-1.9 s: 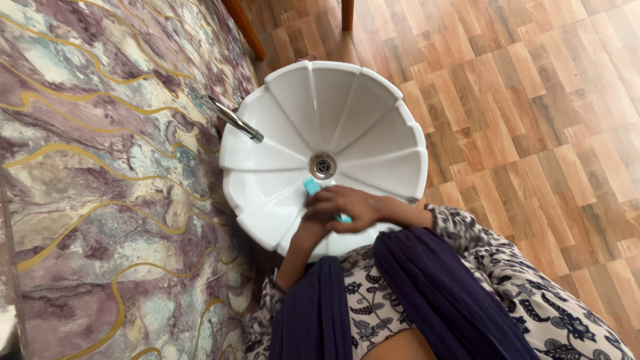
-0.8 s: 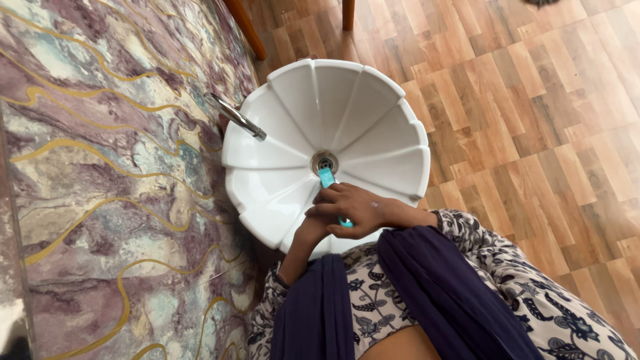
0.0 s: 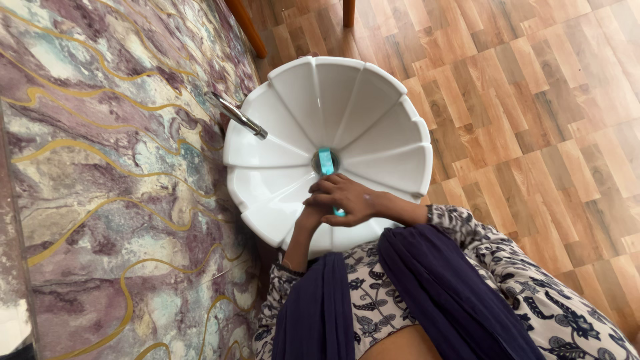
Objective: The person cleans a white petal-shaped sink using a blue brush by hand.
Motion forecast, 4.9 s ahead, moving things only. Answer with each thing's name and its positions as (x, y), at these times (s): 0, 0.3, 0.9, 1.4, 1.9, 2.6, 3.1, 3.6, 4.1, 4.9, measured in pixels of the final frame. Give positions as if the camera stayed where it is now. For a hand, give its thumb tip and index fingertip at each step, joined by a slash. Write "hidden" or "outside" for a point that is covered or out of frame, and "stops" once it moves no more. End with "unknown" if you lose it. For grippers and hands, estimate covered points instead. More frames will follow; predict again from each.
turquoise blue scrub brush: (332, 182) (331, 198) (326, 178) (332, 181) (338, 195) (336, 188) (344, 197) (338, 177) (343, 182) (338, 188)
left hand: (338, 206)/(336, 190) (336, 220)/(334, 204) (334, 204)/(332, 192) (339, 208)/(339, 193) (338, 211)/(338, 197) (349, 212)/(347, 191) (350, 216)/(352, 198) (347, 204)/(348, 189) (351, 198)/(350, 186) (341, 204)/(342, 187)
right hand: (326, 219)/(306, 200) (326, 235)/(305, 215) (321, 212)/(300, 197) (323, 219)/(307, 205) (327, 223)/(310, 208) (334, 215)/(316, 200) (336, 220)/(319, 207) (330, 210)/(319, 198) (336, 206)/(322, 196) (322, 204)/(312, 194)

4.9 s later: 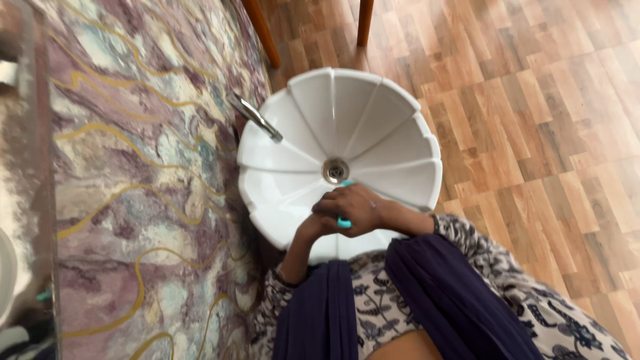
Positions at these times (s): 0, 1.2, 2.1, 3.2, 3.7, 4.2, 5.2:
turquoise blue scrub brush: (345, 204) (358, 213) (363, 189) (338, 138) (350, 109) (330, 144) (341, 165)
left hand: (346, 220)/(348, 204) (356, 231)/(358, 216) (359, 209)/(362, 197) (348, 156)/(351, 150) (311, 152)/(311, 133) (301, 160)/(289, 138) (357, 166)/(345, 157)
right hand: (330, 218)/(321, 208) (345, 224)/(334, 217) (344, 215)/(334, 200) (358, 181)/(364, 143) (367, 147)/(372, 137) (353, 166)/(349, 154) (362, 192)/(339, 171)

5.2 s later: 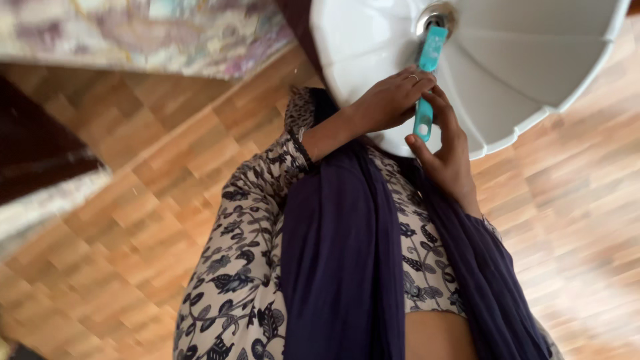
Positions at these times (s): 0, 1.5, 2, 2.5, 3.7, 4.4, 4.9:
turquoise blue scrub brush: (428, 84) (420, 84) (424, 90) (415, 112) (379, 94) (374, 120) (376, 125)
left hand: (420, 103)/(432, 82) (423, 105)/(418, 94) (428, 110)/(422, 96) (424, 125)/(417, 114) (376, 104)/(376, 81) (357, 131)/(380, 117) (375, 126)/(383, 109)
right hand: (407, 134)/(429, 89) (412, 142)/(419, 110) (416, 147)/(420, 113) (458, 156)/(434, 126) (389, 131)/(384, 118) (352, 150)/(356, 139) (334, 175)/(339, 163)

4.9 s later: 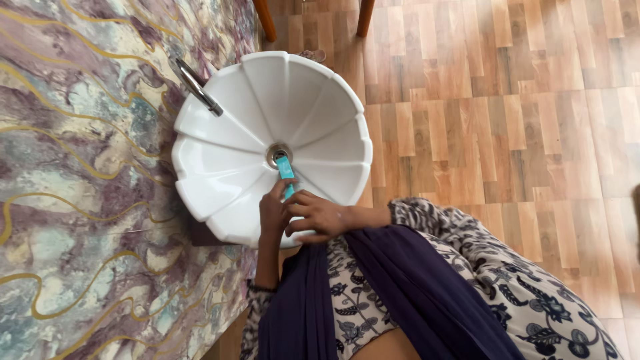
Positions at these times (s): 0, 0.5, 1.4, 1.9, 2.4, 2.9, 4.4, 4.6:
turquoise blue scrub brush: (291, 194) (322, 202) (265, 171) (277, 156) (280, 161) (275, 175) (266, 163) (272, 175)
left hand: (300, 193)/(295, 182) (315, 226)/(310, 209) (285, 190)/(288, 177) (287, 172)/(289, 167) (292, 186)/(292, 179) (284, 192)/(287, 187) (277, 177)/(278, 178) (277, 187)/(276, 188)
right hand: (298, 241)/(291, 233) (311, 251)/(286, 245) (250, 187)/(254, 165) (258, 177)/(264, 151) (271, 185)/(279, 157) (258, 182)/(255, 156) (243, 162)/(240, 150) (242, 170)/(237, 159)

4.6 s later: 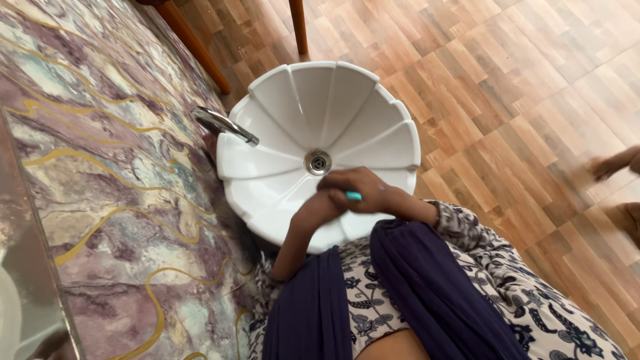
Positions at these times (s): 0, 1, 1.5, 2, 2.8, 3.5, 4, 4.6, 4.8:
turquoise blue scrub brush: (346, 191) (348, 172) (347, 167) (351, 166) (329, 177) (321, 205) (315, 195) (315, 185) (348, 200)
left hand: (345, 202)/(343, 203) (335, 184)/(336, 173) (355, 177)/(358, 168) (352, 180)/(356, 164) (361, 187)/(362, 175) (360, 199)/(366, 191) (351, 189)/(348, 185) (346, 190)/(349, 178) (368, 200)/(371, 187)
right hand: (334, 194)/(323, 187) (312, 183)/(313, 173) (328, 218)/(326, 210) (319, 210)/(332, 203) (346, 190)/(345, 194) (351, 188)/(357, 198) (349, 176)/(347, 185) (335, 192)/(333, 191) (359, 199)/(354, 200)

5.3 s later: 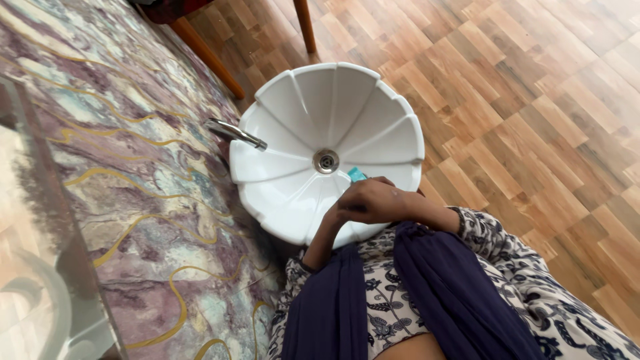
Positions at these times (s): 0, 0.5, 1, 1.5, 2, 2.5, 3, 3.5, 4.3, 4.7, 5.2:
turquoise blue scrub brush: (365, 192) (363, 208) (397, 195) (402, 176) (378, 180) (376, 176) (373, 172) (364, 174) (369, 179) stops
left hand: (370, 197)/(374, 188) (376, 212)/(376, 201) (407, 186)/(400, 177) (423, 162)/(416, 161) (403, 154)/(399, 155) (402, 157)/(391, 154) (393, 154)/(389, 152) (383, 155)/(387, 159) (390, 156)/(393, 157) (383, 162)/(383, 166) (385, 163)/(375, 163)
right hand: (343, 214)/(347, 210) (367, 224)/(366, 223) (400, 186)/(399, 191) (411, 190)/(404, 187) (400, 185)/(395, 187) (405, 181)/(403, 186) (405, 175)/(404, 180) (403, 175)/(400, 180) (410, 168)/(407, 177) (398, 179)/(396, 184) (388, 183)/(382, 188)

